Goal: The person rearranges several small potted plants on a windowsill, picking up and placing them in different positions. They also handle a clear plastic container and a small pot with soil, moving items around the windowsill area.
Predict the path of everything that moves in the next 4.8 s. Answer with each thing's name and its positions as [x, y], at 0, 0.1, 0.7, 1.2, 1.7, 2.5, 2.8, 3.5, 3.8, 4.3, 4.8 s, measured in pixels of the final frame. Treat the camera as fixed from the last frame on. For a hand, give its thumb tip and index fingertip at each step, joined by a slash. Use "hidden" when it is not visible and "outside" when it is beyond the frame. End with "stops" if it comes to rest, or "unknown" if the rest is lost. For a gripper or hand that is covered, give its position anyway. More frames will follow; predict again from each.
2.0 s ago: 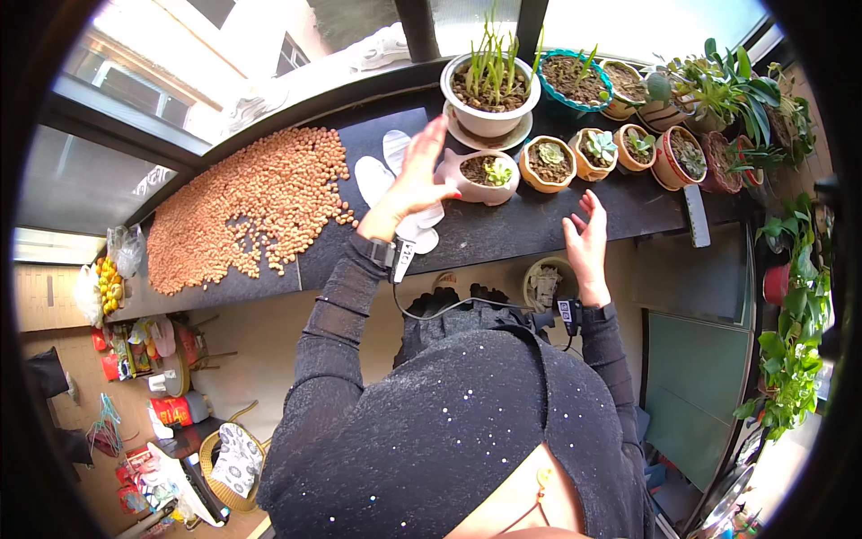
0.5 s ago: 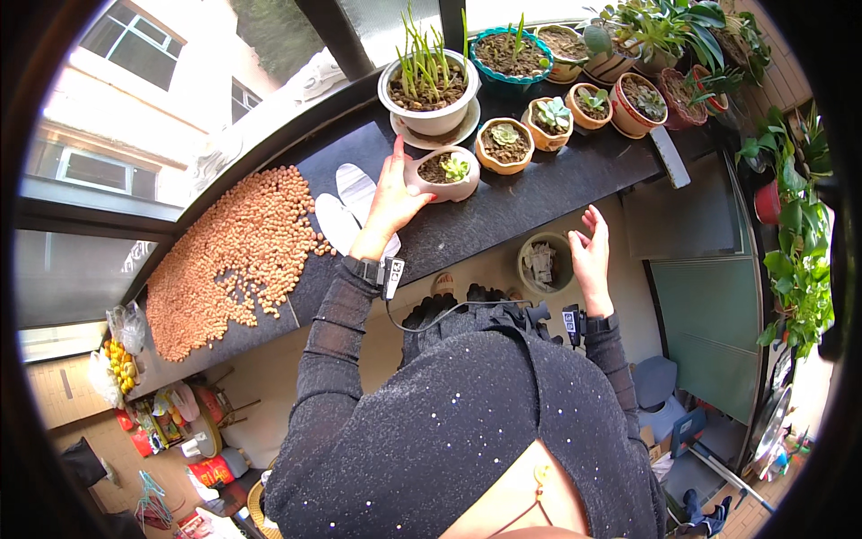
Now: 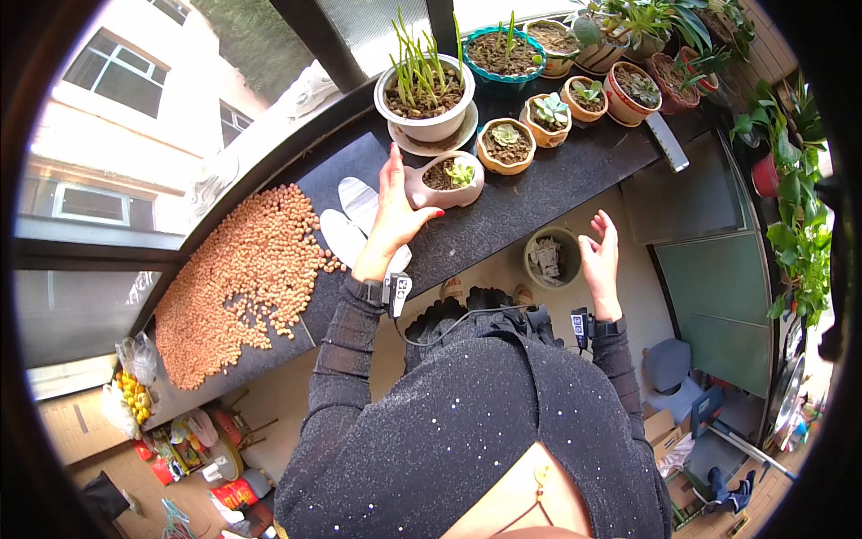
left hand: [441, 213]/[392, 142] [438, 215]/[390, 143] [412, 198]/[368, 155] [503, 269]/[498, 234] [535, 273]/[533, 283] [499, 294]/[499, 289] [516, 309]/[514, 307] [495, 309]/[499, 292] [305, 279]/[289, 267] [394, 239]/[361, 210] [378, 226]/[350, 202]
right hand: [581, 237]/[600, 211] [588, 245]/[608, 220] [605, 339]/[627, 331] [623, 400]/[638, 391] [588, 434]/[597, 432] [535, 439]/[539, 440] [538, 432]/[543, 432] [637, 352]/[645, 346] [638, 321]/[644, 311] [641, 349]/[648, 345] [641, 357]/[648, 351]

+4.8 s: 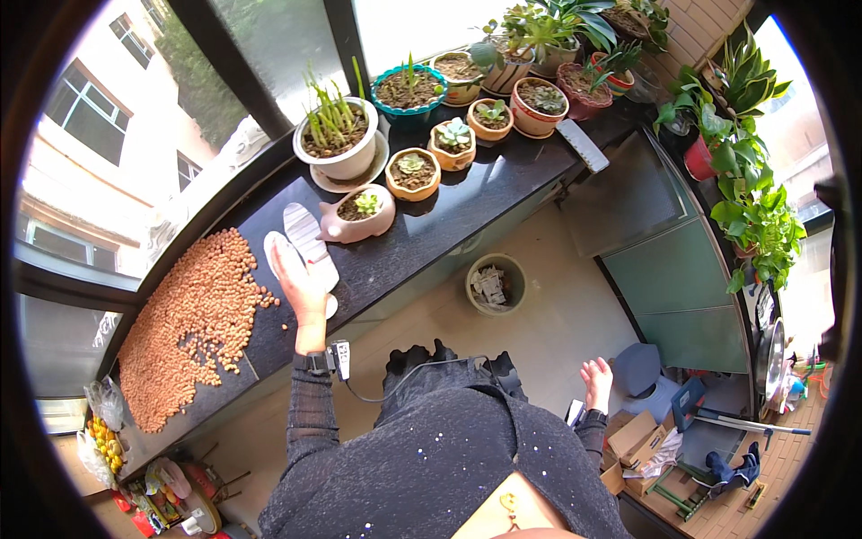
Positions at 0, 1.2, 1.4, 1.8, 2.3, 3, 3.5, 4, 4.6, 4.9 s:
left hand: [306, 260]/[280, 239] [447, 197]/[451, 181] [457, 198]/[461, 184] [452, 190]/[455, 178] [451, 196]/[454, 186] [458, 196]/[460, 186] [464, 193]/[460, 177] [459, 190]/[449, 159] [451, 167]/[448, 162] [450, 169]/[449, 163]
right hand: [589, 361]/[598, 356] [638, 292]/[639, 285] [644, 284]/[644, 277] [641, 287]/[641, 280] [630, 286]/[629, 280] [633, 291]/[632, 285] [628, 257]/[625, 249] [508, 168]/[498, 167] [476, 151]/[474, 160] [486, 155]/[485, 164]

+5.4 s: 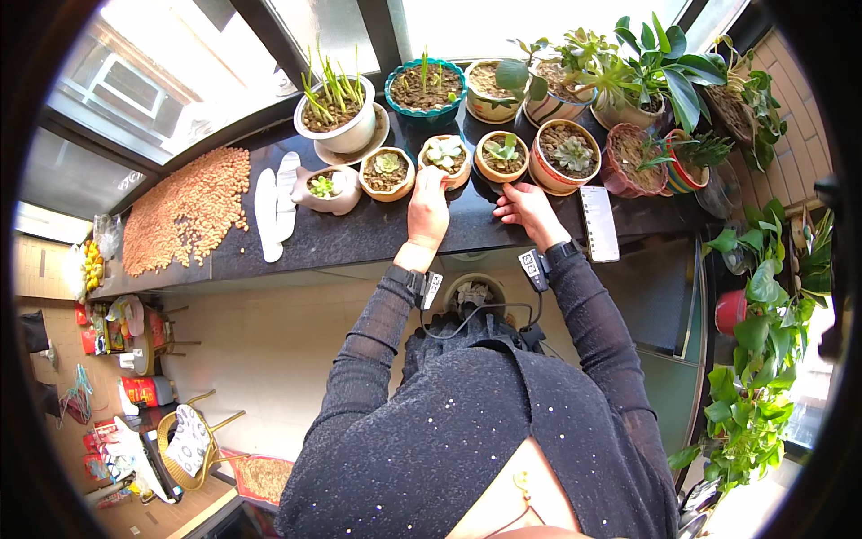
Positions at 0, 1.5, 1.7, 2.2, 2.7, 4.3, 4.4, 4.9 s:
left hand: [445, 185]/[443, 175] [473, 180]/[434, 115] [455, 186]/[416, 128] [409, 190]/[360, 155] [348, 220]/[316, 198] [343, 226]/[315, 206] [341, 228]/[316, 206] [333, 229]/[314, 206]
right hand: [504, 183]/[500, 194] [510, 226]/[502, 225] [514, 225]/[505, 224] [514, 226]/[505, 225] [526, 229]/[517, 227] [568, 235]/[561, 230] [558, 230]/[551, 225] [501, 150]/[498, 140]

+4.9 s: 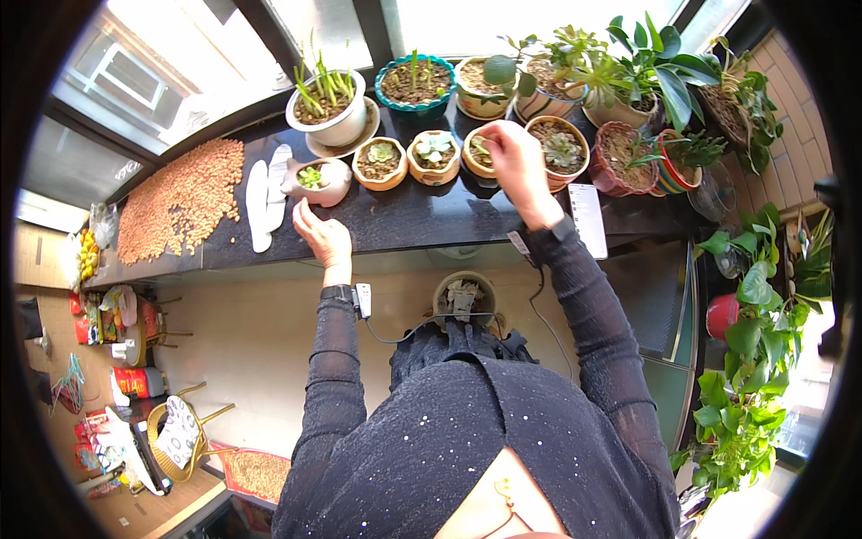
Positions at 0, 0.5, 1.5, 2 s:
right hand: [489, 145]/[485, 135] [480, 150]/[465, 138] [535, 195]/[524, 185] [628, 319]/[630, 309]

